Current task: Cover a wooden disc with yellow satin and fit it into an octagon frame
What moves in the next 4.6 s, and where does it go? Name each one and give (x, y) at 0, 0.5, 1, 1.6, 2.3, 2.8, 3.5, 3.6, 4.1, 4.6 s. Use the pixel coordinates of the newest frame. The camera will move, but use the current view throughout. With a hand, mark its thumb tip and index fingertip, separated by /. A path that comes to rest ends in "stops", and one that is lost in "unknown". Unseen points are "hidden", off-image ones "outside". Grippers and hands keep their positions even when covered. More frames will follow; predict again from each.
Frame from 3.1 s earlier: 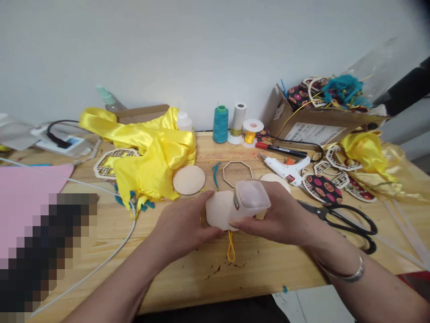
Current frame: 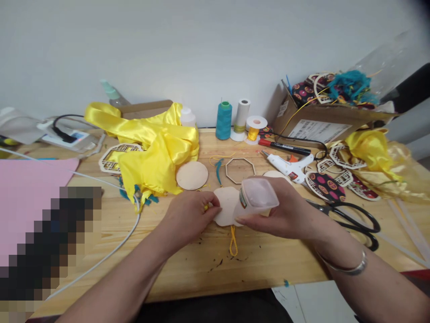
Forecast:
translucent plastic glue bottle: (254, 197) (253, 186) (254, 186) (264, 174) (238, 198) (249, 192) (258, 174) (259, 173) (245, 178) (251, 173)
small round yellow satin piece: (206, 207) (206, 207) (206, 207) (205, 207) (191, 195) (191, 195) (206, 208) stops
left hand: (218, 206)/(219, 210) (217, 206)/(217, 210) (217, 207)/(217, 210) (216, 202)/(217, 204) (205, 191)/(203, 195) (205, 190)/(204, 195) (220, 203)/(223, 198) (221, 204)/(224, 198) (222, 205)/(223, 202) (221, 206)/(223, 202)
right hand: (240, 218)/(250, 210) (236, 199)/(247, 194) (236, 198)/(247, 194) (241, 188)/(255, 188) (221, 213)/(234, 208) (229, 208)/(241, 204) (240, 182)/(250, 183) (239, 181)/(250, 183) (228, 189)/(240, 186) (233, 182)/(245, 182)

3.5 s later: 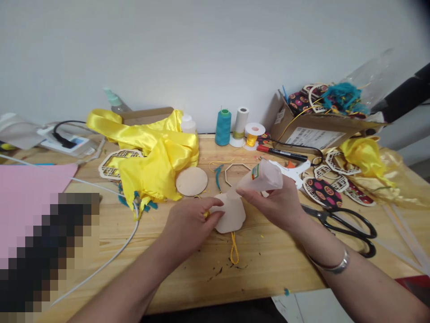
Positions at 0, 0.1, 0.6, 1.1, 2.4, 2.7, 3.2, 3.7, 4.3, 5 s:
translucent plastic glue bottle: (258, 180) (259, 180) (245, 185) (251, 180) (258, 177) (261, 180) (259, 189) (282, 172) (241, 145) (224, 135)
small round yellow satin piece: (206, 214) (209, 215) (209, 217) (209, 217) (209, 216) (209, 217) (208, 217) (208, 217) (192, 199) (194, 198)
left hand: (220, 209)/(222, 204) (221, 210)/(224, 204) (222, 211)/(223, 208) (221, 213)/(222, 208) (221, 212)/(222, 207) (221, 212)/(222, 206) (221, 211)/(222, 207) (220, 210)/(221, 200) (202, 194)/(204, 184) (200, 197)/(205, 183)
right hand: (241, 188)/(250, 190) (240, 188)/(250, 190) (228, 195)/(240, 192) (233, 188)/(245, 189) (243, 185)/(251, 187) (247, 189)/(255, 191) (245, 202)/(257, 204) (276, 170)/(261, 165) (250, 151)/(248, 147) (222, 144)/(225, 155)

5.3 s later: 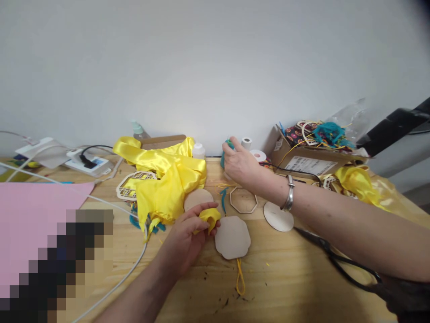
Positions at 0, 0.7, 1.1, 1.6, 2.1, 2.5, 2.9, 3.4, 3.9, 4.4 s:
small round yellow satin piece: (209, 219) (223, 232) (227, 226) (231, 222) (235, 218) (237, 218) (240, 229) (238, 227) (236, 224) (234, 226)
left hand: (211, 224)/(217, 204) (228, 238)/(225, 203) (226, 221)/(226, 214) (226, 221)/(225, 217) (218, 225)/(227, 223) (225, 231)/(233, 226) (228, 224)/(225, 202) (231, 226)/(230, 223) (225, 218)/(224, 222) (224, 221)/(221, 217)
right hand: (228, 166)/(228, 175) (228, 219)/(231, 221) (238, 209)/(240, 210) (246, 213)/(243, 199) (251, 213)/(245, 212) (246, 213)/(241, 202) (242, 219)/(243, 215) (245, 212)/(245, 209) (243, 210)/(246, 211) (244, 211)/(246, 216)

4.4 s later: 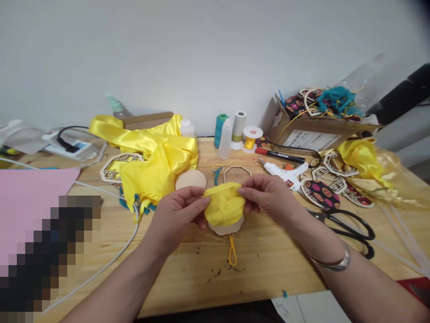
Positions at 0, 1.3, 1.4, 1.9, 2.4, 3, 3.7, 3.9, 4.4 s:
small round yellow satin piece: (224, 205) (224, 213) stops
left hand: (213, 200)/(210, 197) (217, 206)/(212, 211) (217, 206)/(213, 211) (214, 206)/(212, 211) (214, 206)/(212, 212) (214, 207)/(212, 212) (208, 203)/(209, 204) (206, 203)/(210, 203) (206, 206)/(219, 204)
right hand: (235, 189)/(237, 194) (240, 210)/(242, 208) (240, 209)/(242, 208) (243, 207)/(244, 208) (243, 207)/(245, 209) (245, 207)/(243, 209) (243, 191)/(242, 197) (238, 192)/(243, 201) (239, 200)/(240, 204)

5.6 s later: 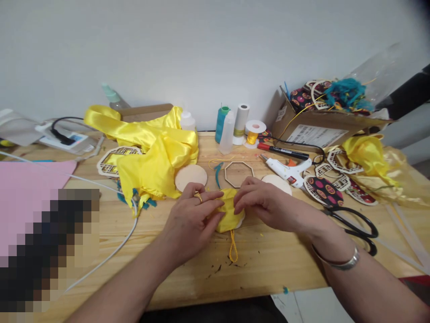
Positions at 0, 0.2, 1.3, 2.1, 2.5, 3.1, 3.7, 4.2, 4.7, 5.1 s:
left hand: (220, 211)/(226, 206) (222, 213)/(227, 207) (221, 211)/(225, 199) (214, 203)/(210, 194) (212, 200)/(209, 205) (212, 196)/(211, 200) (215, 199)/(219, 193) (223, 215)/(231, 218) (224, 217)/(229, 220) (227, 220)/(228, 220)
right hand: (249, 204)/(235, 216) (249, 206)/(232, 219) (247, 211)/(238, 229) (249, 203)/(234, 211) (248, 205)/(233, 213) (245, 209)/(242, 212) (247, 211)/(247, 219) (242, 208)/(242, 212) (238, 211)/(238, 216) (238, 214)/(240, 213)

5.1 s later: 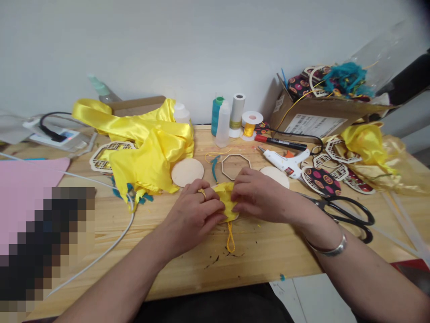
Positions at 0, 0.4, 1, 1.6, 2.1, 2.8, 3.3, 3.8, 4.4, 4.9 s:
left hand: (223, 212)/(224, 212) (223, 213)/(224, 212) (223, 214)/(223, 214) (204, 189)/(205, 191) (209, 189)/(209, 195) (211, 187)/(208, 194) (209, 189)/(208, 196) (208, 189)/(207, 194) (204, 188)/(207, 188) (208, 191)/(215, 191)
right hand: (234, 206)/(237, 205) (237, 207)/(237, 204) (230, 196)/(222, 203) (230, 203)/(221, 210) (229, 206)/(223, 216) (230, 206)/(225, 217) (232, 206)/(226, 218) (232, 207)/(227, 218) (227, 212)/(210, 216) (227, 215)/(215, 216)

